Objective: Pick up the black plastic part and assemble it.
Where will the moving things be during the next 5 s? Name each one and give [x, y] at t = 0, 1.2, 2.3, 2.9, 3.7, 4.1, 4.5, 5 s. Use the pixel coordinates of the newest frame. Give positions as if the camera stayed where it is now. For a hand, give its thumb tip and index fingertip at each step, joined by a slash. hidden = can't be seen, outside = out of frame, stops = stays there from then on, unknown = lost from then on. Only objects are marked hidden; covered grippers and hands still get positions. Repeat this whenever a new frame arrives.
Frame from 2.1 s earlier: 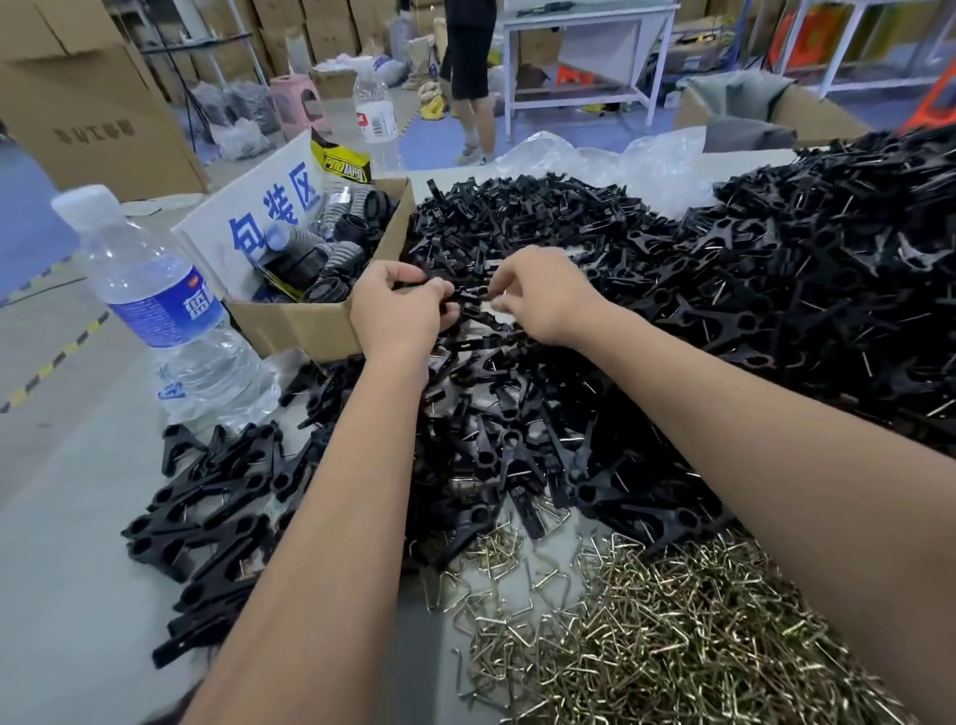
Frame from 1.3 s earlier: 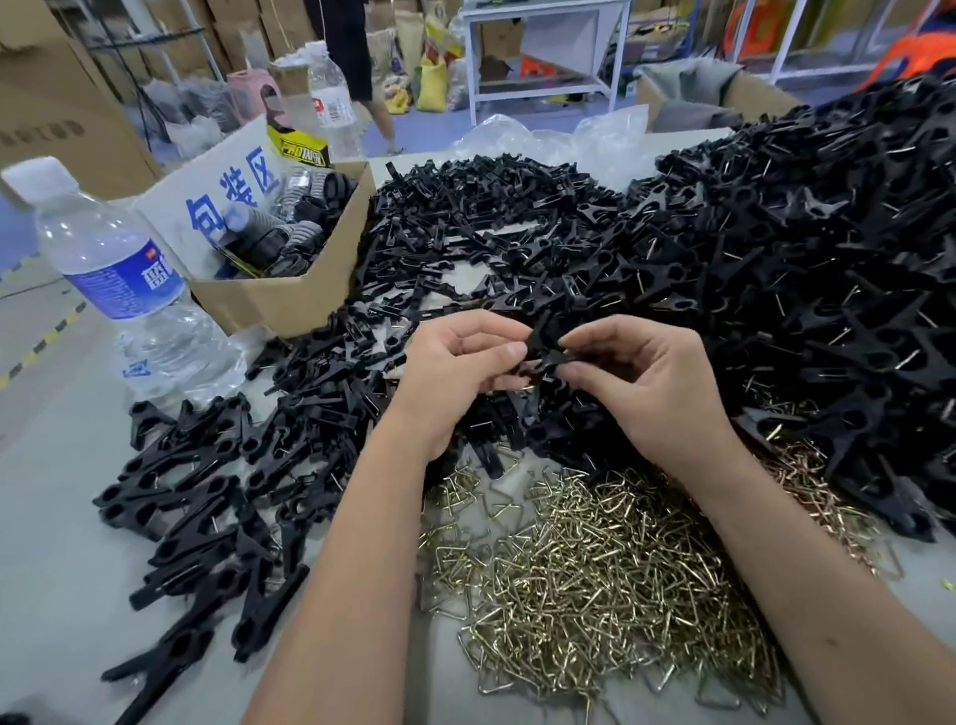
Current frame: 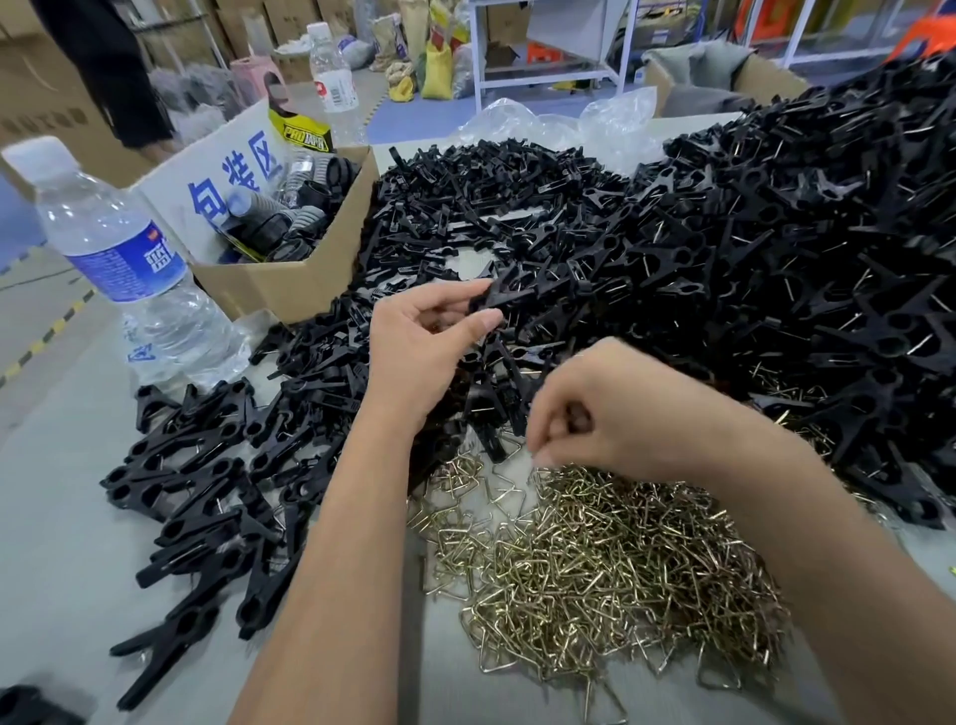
black plastic clip half: [497, 300] [558, 348] [566, 356] [596, 285] hidden hidden hidden hidden
black plastic clip half: [497, 286] [564, 328] [576, 336] [605, 268] hidden hidden hidden hidden
black plastic clip half: hidden hidden hidden hidden hidden hidden [451, 249] [488, 223]
left hand: [501, 319]/[492, 285] [547, 373]/[542, 332] [557, 376]/[516, 331] [512, 306]/[487, 286] [414, 335]/[399, 298] [390, 299]/[405, 291] [432, 232]/[429, 237] [426, 249]/[415, 246]
right hand: [526, 464]/[533, 453] [590, 326]/[590, 340] [609, 352]/[551, 332] [609, 287]/[579, 265] [423, 308]/[429, 288] [439, 318]/[426, 319] [425, 240]/[424, 229] [484, 245]/[497, 209]

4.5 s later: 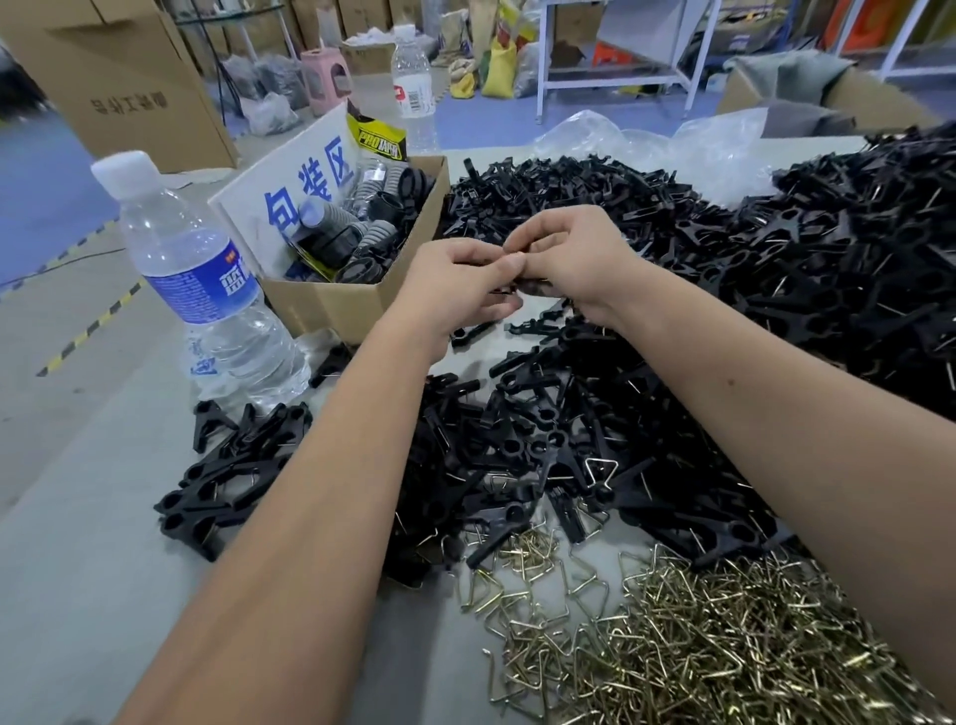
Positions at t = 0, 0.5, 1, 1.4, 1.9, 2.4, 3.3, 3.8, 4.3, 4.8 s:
black plastic clip half: [505, 286] [510, 283] [572, 339] [629, 381] [642, 391] [655, 422] [581, 346] [636, 414] [672, 433] [683, 438]
black plastic clip half: [535, 284] [585, 265] [689, 373] [669, 389] [667, 390] [679, 409] [585, 330] [647, 393] [680, 417] [693, 419]
brass wire spring: hidden hidden hidden hidden hidden hidden [643, 388] [663, 404] [690, 425] hidden
left hand: [517, 265]/[511, 268] [512, 287]/[502, 285] [575, 344]/[586, 317] [631, 385]/[637, 354] [652, 396]/[639, 367] [669, 412]/[670, 393] [563, 361]/[570, 334] [618, 419]/[630, 384] [654, 442]/[620, 385] [641, 443]/[609, 402]
right hand: [506, 272]/[508, 261] [579, 289]/[597, 248] [687, 400]/[699, 370] [672, 416]/[687, 366] [663, 420]/[683, 364] [669, 424]/[696, 425] [647, 388]/[652, 383] [662, 400]/[672, 410] [724, 415]/[643, 392] [741, 435]/[675, 414]

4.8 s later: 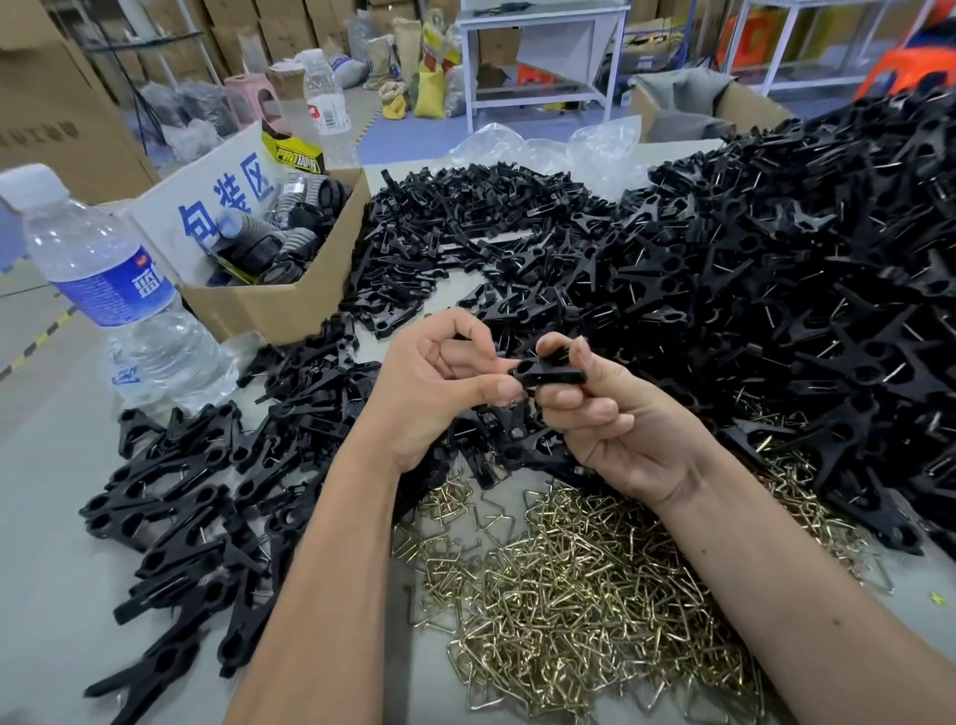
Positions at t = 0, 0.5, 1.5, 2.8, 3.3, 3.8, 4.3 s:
black plastic clip half: [548, 375] [543, 380] [645, 193] hidden hidden hidden hidden
black plastic clip half: [554, 359] [545, 369] [647, 185] hidden hidden hidden hidden
black plastic clip half: hidden hidden hidden [472, 321] [507, 343] [499, 359] [497, 367]
black plastic clip half: hidden hidden hidden [488, 309] [528, 344] [516, 363] [512, 370]
left hand: [523, 388]/[494, 356] [512, 386]/[487, 359] [453, 343]/[441, 338] [479, 335]/[478, 321] [512, 365]/[492, 347] [523, 391]/[485, 349] [522, 393]/[486, 349]
right hand: [577, 358]/[538, 355] [572, 371]/[546, 365] [602, 202]/[641, 163] [484, 309]/[498, 304] [541, 360]/[539, 339] [531, 370]/[520, 351] [530, 375]/[515, 360]

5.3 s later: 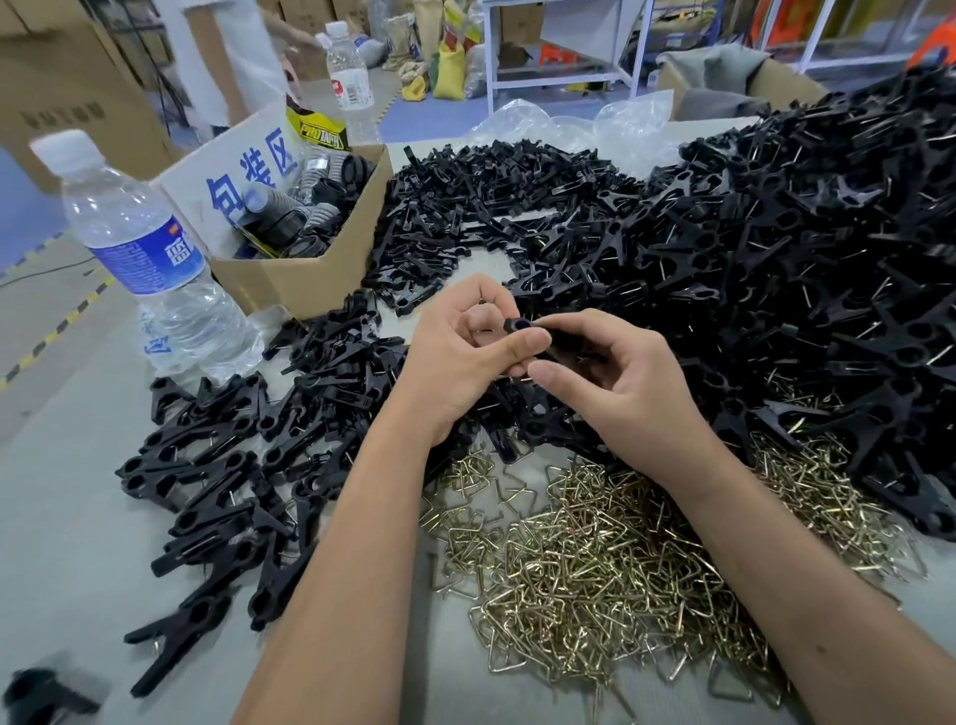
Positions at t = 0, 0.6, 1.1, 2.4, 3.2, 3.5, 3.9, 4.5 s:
black plastic clip half: [535, 335] [490, 305] [479, 289] [558, 345] [570, 340] [572, 344] [575, 347] [556, 342]
black plastic clip half: [562, 339] [493, 297] [476, 272] [560, 324] [570, 321] [574, 325] [577, 327] [558, 323]
left hand: [544, 334]/[517, 322] [481, 312]/[464, 296] [478, 310]/[459, 285] [543, 356]/[536, 322] [559, 362]/[546, 328] [556, 362]/[548, 326] [559, 358]/[554, 324] [550, 354]/[546, 317]
right hand: [534, 363]/[534, 328] [524, 358]/[533, 316] [473, 449]/[484, 450] [591, 326]/[593, 324] [594, 325]/[596, 336] [599, 328]/[600, 344] [599, 325]/[602, 345] [579, 339]/[582, 346]

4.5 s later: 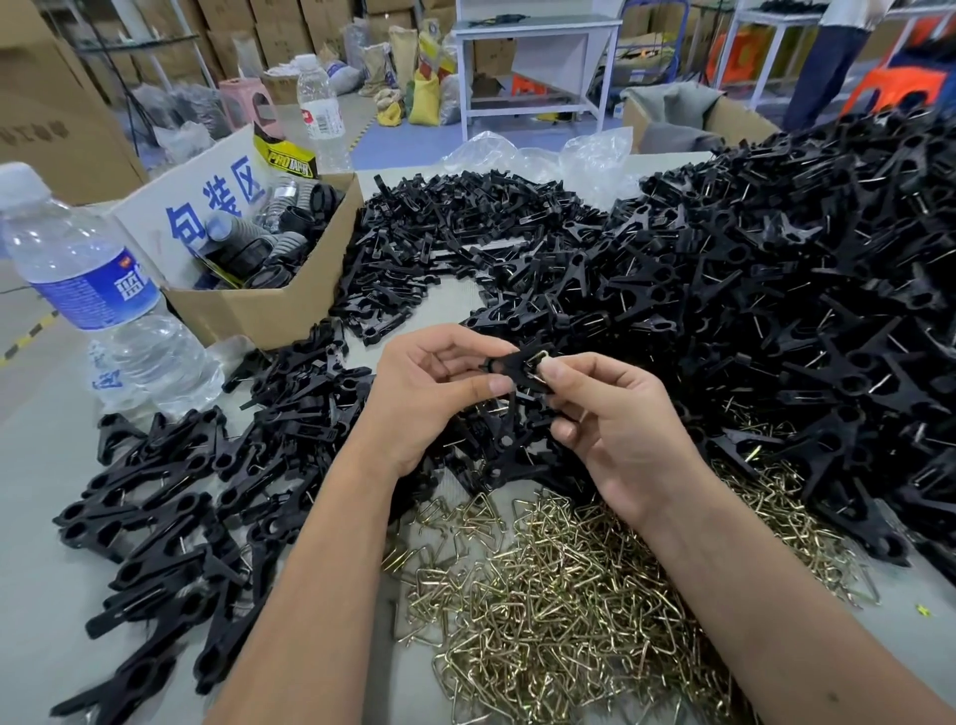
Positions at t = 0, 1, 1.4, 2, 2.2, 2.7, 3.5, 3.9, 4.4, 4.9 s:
black plastic clip half: [520, 375] [531, 384] [570, 296] hidden hidden hidden hidden hidden hidden hidden
black plastic clip half: [521, 357] [543, 364] [579, 279] hidden hidden hidden hidden hidden hidden hidden
black plastic clip half: hidden hidden hidden hidden hidden [414, 299] [480, 366] [492, 379] [515, 382] [526, 359]
black plastic clip half: hidden hidden hidden hidden [460, 307] [469, 251] [550, 342] [533, 378] [534, 377] [544, 351]
left hand: [514, 387]/[509, 350] [506, 390]/[486, 352] [476, 341]/[457, 325] [444, 356]/[436, 336] [434, 344]/[423, 328] [415, 276]/[413, 275] [473, 329]/[481, 321] [489, 344]/[499, 330] [520, 348]/[519, 339] [521, 355]/[521, 333]
right hand: [541, 373]/[544, 381] [562, 379]/[523, 352] [581, 304]/[555, 272] [465, 330]/[462, 320] [458, 316]/[466, 306] [462, 249]/[461, 250] [550, 365]/[538, 349] [539, 390]/[525, 366] [541, 387]/[537, 372] [542, 385]/[553, 345]

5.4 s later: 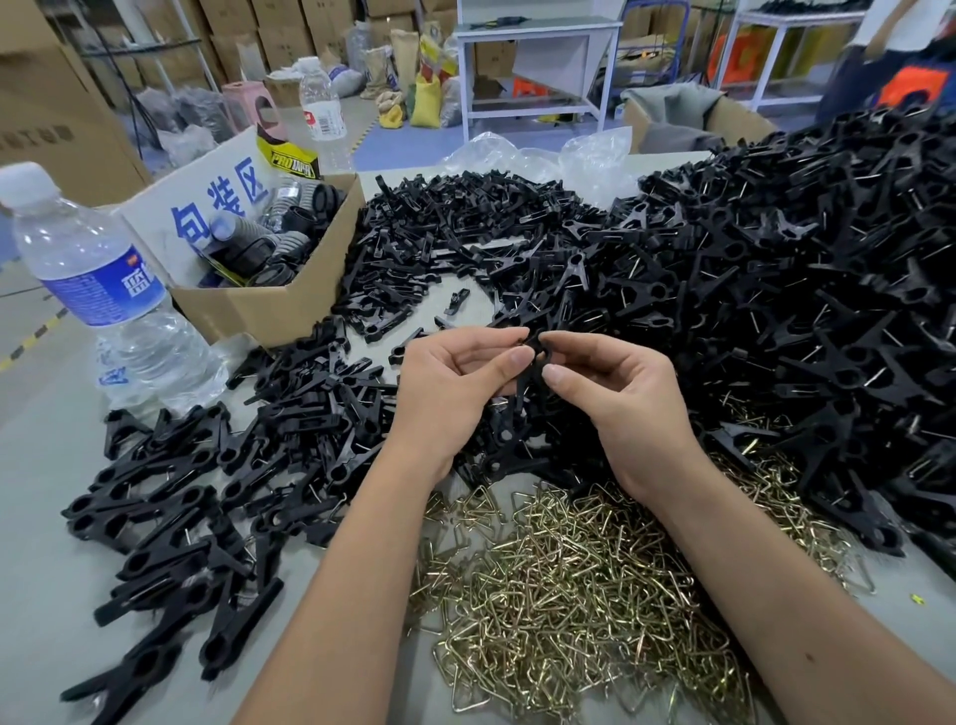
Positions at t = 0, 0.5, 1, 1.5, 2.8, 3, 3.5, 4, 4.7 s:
black plastic clip half: [529, 354] [531, 359] [472, 344] [470, 328] [544, 382] [543, 387] [555, 379] [568, 378] hidden
black plastic clip half: [541, 351] [541, 358] [476, 335] [459, 311] [544, 362] [547, 365] [564, 357] [571, 361] hidden
brass wire spring: hidden hidden hidden [484, 463] [560, 374] [558, 377] hidden hidden hidden
left hand: [529, 354]/[528, 333] [535, 360]/[537, 341] [455, 326]/[449, 316] [468, 345]/[439, 326] [539, 399]/[523, 347] [541, 405]/[518, 354] [531, 395]/[515, 347] [534, 389]/[520, 358] [385, 316]/[404, 305]
right hand: [546, 373]/[545, 340] [544, 368]/[542, 357] [463, 504]/[458, 479] [478, 453]/[485, 456] [564, 355]/[559, 362] [569, 352]/[513, 346] [574, 348]/[545, 351] [580, 350]/[559, 354] [482, 244]/[466, 244]

